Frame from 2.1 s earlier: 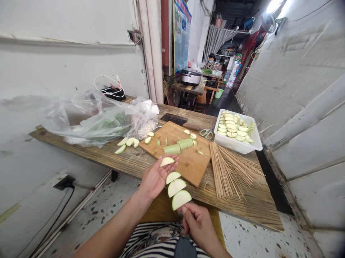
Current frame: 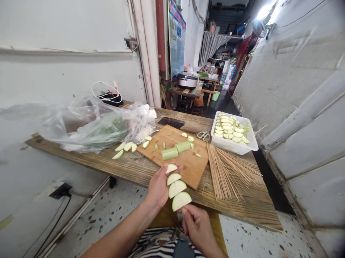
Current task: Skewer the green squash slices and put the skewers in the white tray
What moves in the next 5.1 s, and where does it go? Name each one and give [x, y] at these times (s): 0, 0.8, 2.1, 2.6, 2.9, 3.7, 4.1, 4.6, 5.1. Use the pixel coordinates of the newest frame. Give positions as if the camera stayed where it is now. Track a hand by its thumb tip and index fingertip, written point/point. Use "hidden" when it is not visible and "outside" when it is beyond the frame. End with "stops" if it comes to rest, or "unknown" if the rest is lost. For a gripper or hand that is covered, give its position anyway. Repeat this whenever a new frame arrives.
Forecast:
skewer of green squash slices: [177, 188] [178, 189] [243, 129] [235, 123] [234, 123] hidden hidden hidden hidden
small green squash slice: [171, 168] [173, 170] [239, 119] hidden hidden hidden hidden hidden hidden
bamboo skewer: hidden hidden hidden hidden hidden hidden hidden [230, 164] [177, 187]
green squash slice: hidden hidden hidden hidden hidden hidden [163, 155] [162, 154] [165, 163]
right hand: [181, 208]/[175, 219] [182, 208]/[174, 218] [246, 138]/[245, 140] [235, 129]/[238, 128] [234, 128]/[237, 126] [231, 168]/[232, 171] [236, 167]/[236, 170] [232, 165]/[228, 163] [186, 199]/[178, 194]

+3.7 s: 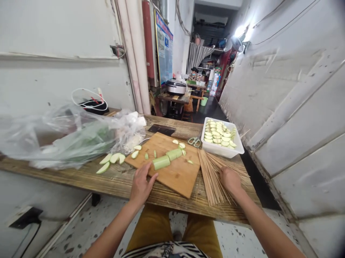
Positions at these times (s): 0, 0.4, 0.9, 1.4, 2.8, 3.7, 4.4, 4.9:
bamboo skewer: hidden hidden [220, 168] [170, 198] [173, 201] [173, 200] [181, 212] [180, 210]
green squash slice: hidden [154, 164] [153, 164] [156, 173] [158, 175] [160, 176] [163, 167] [164, 168]
left hand: [156, 173]/[152, 162] [156, 168]/[155, 159] [155, 169]/[153, 158] [154, 170]/[160, 166] [157, 171]/[163, 168] [159, 172]/[164, 169] [162, 163]/[167, 160] [162, 164]/[167, 161]
right hand: [222, 171]/[222, 175] [226, 171]/[226, 174] [222, 169]/[219, 167] [180, 209]/[171, 205] [181, 215]/[173, 207] [181, 215]/[173, 207] [172, 194]/[165, 189] [169, 186]/[162, 185]

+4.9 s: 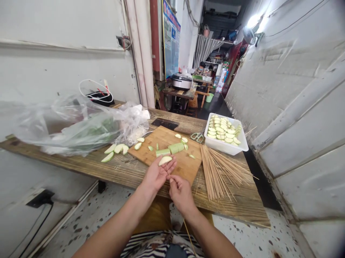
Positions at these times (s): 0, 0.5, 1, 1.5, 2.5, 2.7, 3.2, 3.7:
green squash slice: [165, 161] [168, 162] [169, 163] stops
left hand: [164, 157]/[169, 154] [166, 159]/[171, 158] [167, 161]/[171, 160] stops
right hand: [169, 178]/[163, 177] [170, 179]/[162, 182] [170, 179]/[163, 183] [170, 179]/[163, 184] [170, 179]/[165, 187] [170, 179]/[165, 186] [169, 181]/[166, 188] [172, 186]/[165, 193]

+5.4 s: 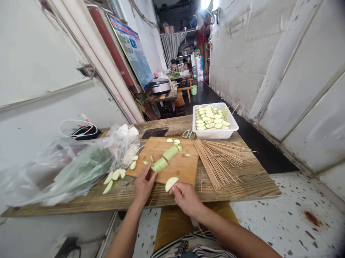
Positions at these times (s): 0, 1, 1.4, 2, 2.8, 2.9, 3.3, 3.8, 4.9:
bamboo skewer: [186, 206] [178, 210] [177, 207] stops
green squash slice: [171, 183] [167, 195] [169, 194] [169, 193] [170, 192] [170, 191] [170, 189] [171, 192] [172, 192]
green squash slice: [154, 168] [151, 172] [152, 171] [154, 171] [158, 171] [158, 171] [158, 168] [158, 171] [162, 173]
left hand: [156, 172]/[151, 164] [146, 171]/[153, 165] [149, 170]/[155, 166] [152, 169]/[155, 167] [156, 170]/[159, 167] [156, 169]/[160, 166] [151, 166]/[159, 160] [154, 169]/[159, 164] [157, 171]/[163, 166]
right hand: [174, 187]/[169, 195] [171, 200]/[167, 210] [171, 198]/[168, 210] [171, 197]/[168, 208] [170, 196]/[168, 207] [170, 195]/[168, 206] [170, 194]/[168, 205] [172, 197]/[169, 209] [173, 197]/[172, 209]

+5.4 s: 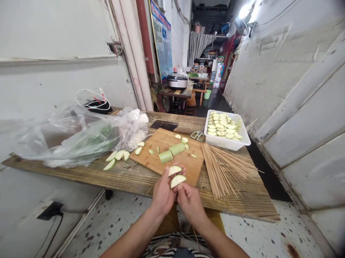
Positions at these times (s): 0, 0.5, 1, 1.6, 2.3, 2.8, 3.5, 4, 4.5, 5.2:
bamboo skewer: [184, 202] [183, 205] [191, 204] [189, 205] [189, 206] [189, 206] [179, 205] stops
green squash slice: [178, 181] [174, 184] [185, 178] [181, 181] [180, 182] [180, 182] [170, 189] [172, 189] stops
green squash slice: [175, 171] [170, 173] [182, 170] [178, 173] [177, 175] [177, 175] [166, 181] [168, 181] stops
green squash slice: hidden hidden hidden [160, 158] [159, 160] [157, 160] [151, 159] [159, 162] [160, 162] [161, 163]
left hand: [170, 167]/[178, 164] [166, 166]/[175, 165] [163, 166]/[160, 156] [164, 163]/[161, 156] [163, 162]/[161, 154] [161, 162]/[156, 156] [146, 152]/[156, 152] [155, 155]/[163, 153] [157, 158]/[165, 156] [159, 159]/[165, 157]
right hand: [178, 185]/[175, 196] [174, 188]/[173, 201] [184, 182]/[181, 190] [181, 184]/[178, 193] [181, 187]/[177, 195] [180, 186]/[177, 195] [171, 194]/[167, 204] [173, 194]/[169, 204] stops

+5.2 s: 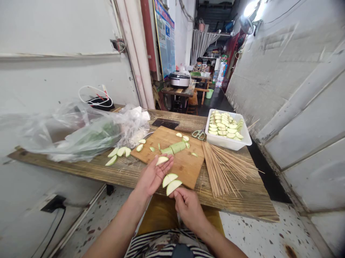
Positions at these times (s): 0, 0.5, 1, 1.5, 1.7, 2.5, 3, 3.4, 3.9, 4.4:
bamboo skewer: [180, 203] [180, 202] [180, 201] [181, 202] [181, 201] [181, 203] [177, 195] [181, 193] stops
green squash slice: [174, 187] [174, 187] [174, 186] [176, 186] [176, 186] [176, 185] [173, 179] [177, 174] [179, 174] [181, 176]
green squash slice: [169, 179] [170, 179] [171, 178] [173, 178] [173, 178] [173, 177] [170, 172] [175, 166] stops
green squash slice: [162, 161] [164, 161] [166, 161] [169, 162] [170, 163] [171, 164] [168, 163] [171, 158] stops
left hand: [160, 156]/[166, 154] [163, 158]/[168, 156] [165, 158]/[170, 157] [167, 159]/[173, 157] [168, 160]/[173, 158] [171, 161]/[175, 160] [165, 157]/[172, 155] [173, 166]/[181, 166] [180, 171]/[185, 171] [183, 174]/[188, 176]
right hand: [174, 192]/[168, 200] [175, 192]/[169, 201] [176, 191]/[171, 200] [177, 191]/[173, 200] [177, 191]/[172, 201] [177, 190]/[173, 200] [174, 191]/[173, 202] [179, 188]/[176, 200] [178, 190]/[178, 203] [179, 190]/[179, 202]

